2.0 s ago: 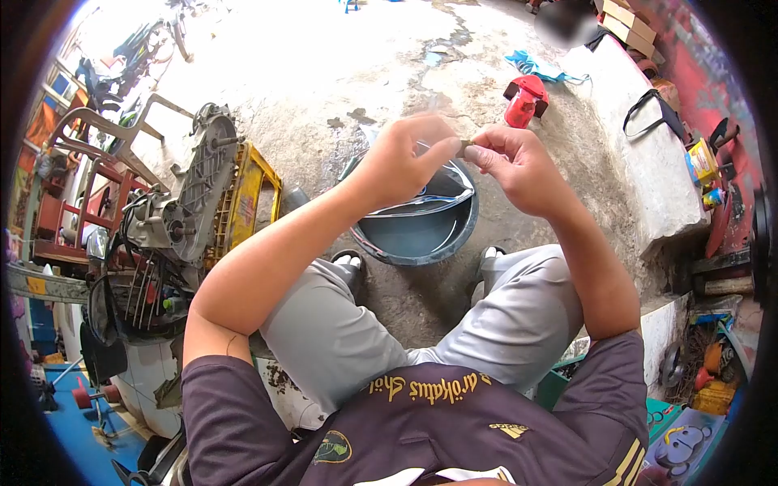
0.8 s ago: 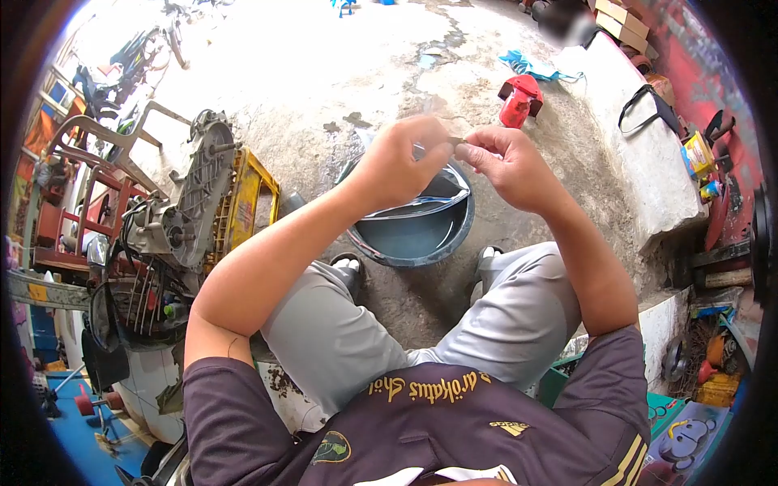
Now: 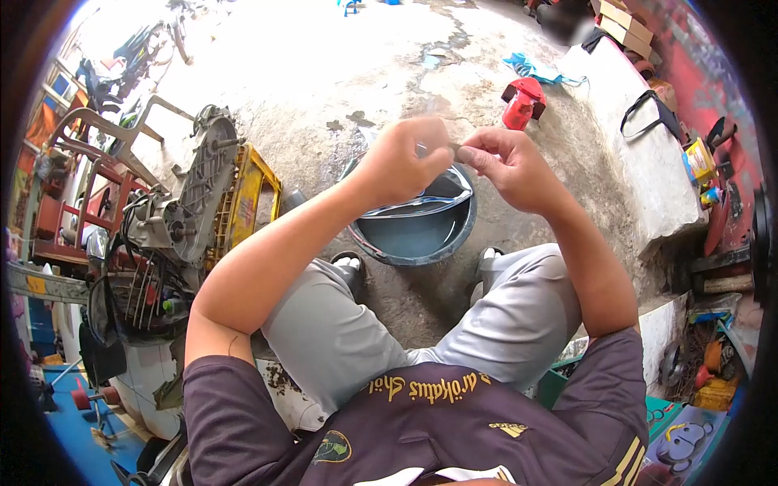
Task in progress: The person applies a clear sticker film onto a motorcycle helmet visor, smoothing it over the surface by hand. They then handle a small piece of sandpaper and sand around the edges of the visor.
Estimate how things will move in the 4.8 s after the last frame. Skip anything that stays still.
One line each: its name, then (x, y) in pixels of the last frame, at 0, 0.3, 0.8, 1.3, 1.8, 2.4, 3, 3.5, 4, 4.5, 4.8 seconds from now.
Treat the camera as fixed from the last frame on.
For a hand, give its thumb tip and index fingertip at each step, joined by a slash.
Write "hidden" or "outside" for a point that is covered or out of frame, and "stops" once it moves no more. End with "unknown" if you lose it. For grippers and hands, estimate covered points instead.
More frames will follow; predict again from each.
small dark piece of sandpaper: (456, 149) (460, 144) (462, 138) (463, 140) (465, 142) (464, 145) (464, 147) (465, 137) stops
left hand: (446, 155)/(441, 154) (452, 152)/(448, 148) (454, 147)/(450, 143) (453, 151)/(448, 148) (454, 145)/(454, 144) (454, 147)/(454, 143) (452, 146)/(452, 146) (460, 146)/(452, 146) (462, 152)/(456, 149) (456, 146)/(455, 142) (451, 143)/(452, 139)

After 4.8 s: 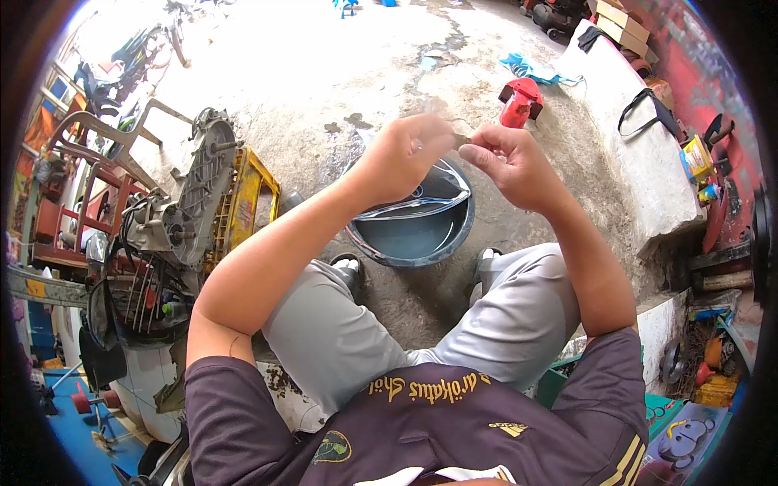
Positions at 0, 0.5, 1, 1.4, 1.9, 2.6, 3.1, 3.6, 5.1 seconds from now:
small dark piece of sandpaper: (461, 141) (464, 154) (467, 156) (461, 146) (458, 143) (461, 145) (468, 144) (473, 139) (465, 196)
black visor panel with chrome trim: (418, 192) (418, 192) (418, 192) (418, 192) (418, 192) (418, 192) (418, 192) (418, 192) (437, 135)
left hand: (448, 143)/(449, 140) (450, 156)/(452, 154) (450, 160)/(450, 160) (448, 148)/(446, 143) (447, 145)/(444, 141) (451, 150)/(448, 144) (430, 145)/(428, 116) (350, 187)/(349, 159) (406, 193)/(420, 158)
right hand: (462, 153)/(465, 153) (462, 170)/(468, 171) (463, 172)/(468, 176) (461, 164)/(464, 163) (463, 154)/(460, 154) (466, 153)/(463, 149) (474, 149)/(470, 148) (479, 143)/(474, 142) (466, 202)/(469, 199)

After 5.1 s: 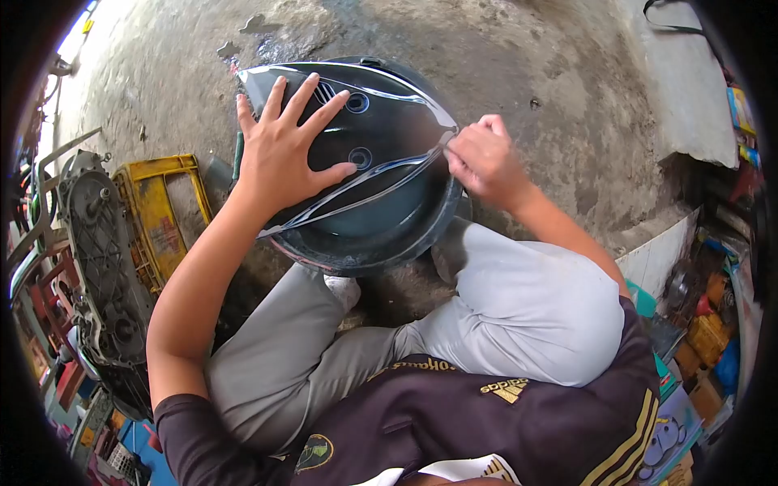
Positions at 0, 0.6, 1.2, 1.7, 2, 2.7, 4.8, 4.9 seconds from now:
small dark piece of sandpaper: (447, 145) (457, 136) (456, 134) (461, 125) (450, 144) (454, 135) (463, 120) (451, 130)
black visor panel with chrome trim: (344, 136) (368, 140) (386, 134) (404, 134) hidden hidden hidden hidden
left hand: (340, 163)/(347, 95) (347, 161)/(349, 92) (356, 157)/(356, 89) (353, 159)/(353, 90) unknown
right hand: (451, 155)/(456, 152) (455, 147)/(463, 143) (460, 138)/(464, 133) (461, 136)/(469, 133) (449, 153)/(457, 151) (455, 145)/(463, 143) (465, 127)/(466, 124) (456, 138)/(457, 133)

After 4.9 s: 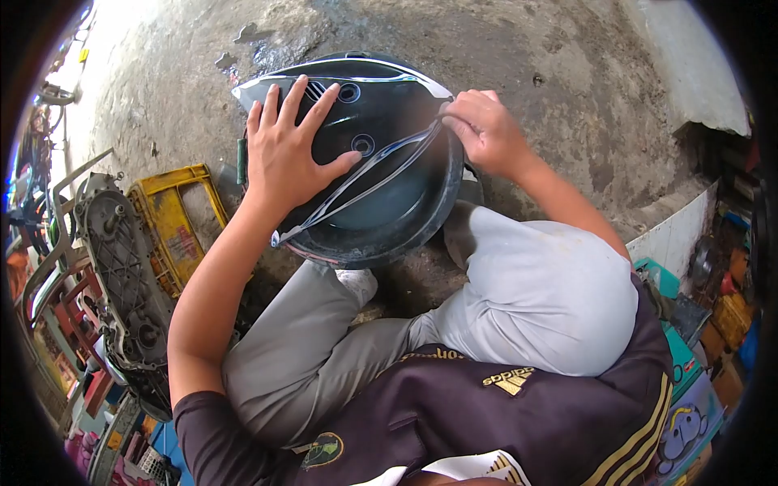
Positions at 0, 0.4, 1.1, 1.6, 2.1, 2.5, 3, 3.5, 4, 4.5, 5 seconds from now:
small dark piece of sandpaper: (442, 114) (445, 116) (446, 114) (444, 115) (462, 107) (463, 116) (475, 109) (474, 108) (455, 118) (453, 115) (454, 112)
right hand: (448, 122)/(449, 116) (449, 125)/(447, 119) (446, 126)/(448, 120) (450, 120)/(450, 114) (473, 111)/(470, 103) (482, 123)/(472, 110) (485, 114)/(482, 110) (483, 117)/(481, 108) (466, 124)/(459, 112) (469, 126)/(455, 117) (474, 121)/(455, 114)

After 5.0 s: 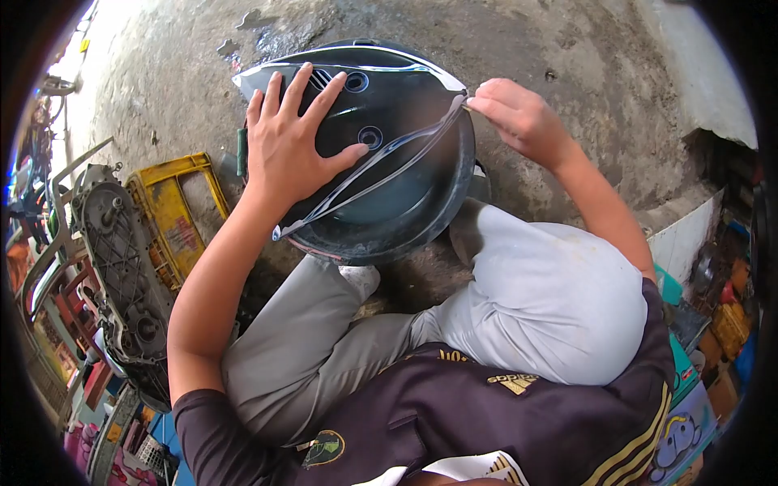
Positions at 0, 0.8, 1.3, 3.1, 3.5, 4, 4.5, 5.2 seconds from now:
small dark piece of sandpaper: (467, 106) (452, 126) (454, 122) (465, 107) (447, 127) (440, 135) (441, 135) (452, 123)
right hand: (487, 117)/(467, 109) (476, 129)/(459, 124) (477, 128)/(459, 121) (483, 121)/(462, 113) (475, 127)/(453, 121) (462, 138)/(442, 134) (464, 135)/(447, 129) (473, 132)/(455, 123)

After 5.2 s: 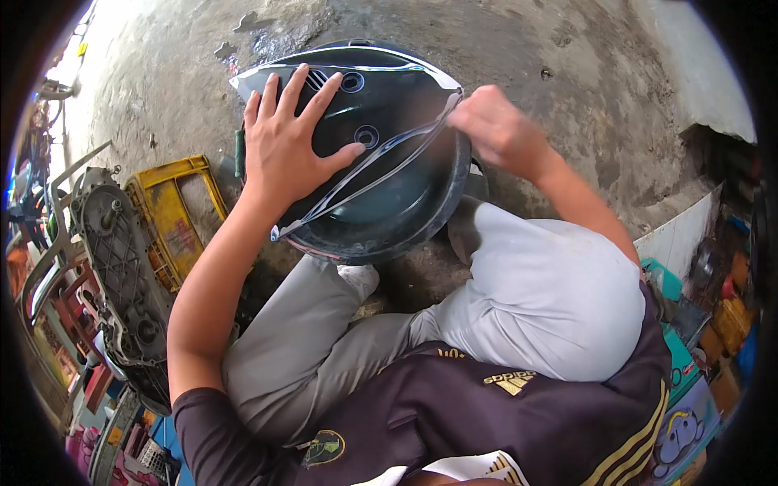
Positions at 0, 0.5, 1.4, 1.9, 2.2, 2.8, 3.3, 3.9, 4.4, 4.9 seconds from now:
small dark piece of sandpaper: (447, 122) (455, 114) (437, 126) (433, 135) (439, 124) (459, 111) (451, 116) (451, 113) (444, 123) (436, 132)
right hand: (469, 129)/(451, 121) (471, 125)/(454, 116) (458, 133)/(444, 128) (452, 141)/(439, 135) (451, 140)/(446, 131) (456, 117)/(467, 114) (447, 130)/(459, 130) (451, 122)/(462, 124) (443, 139)/(453, 137) (439, 139)/(452, 138)

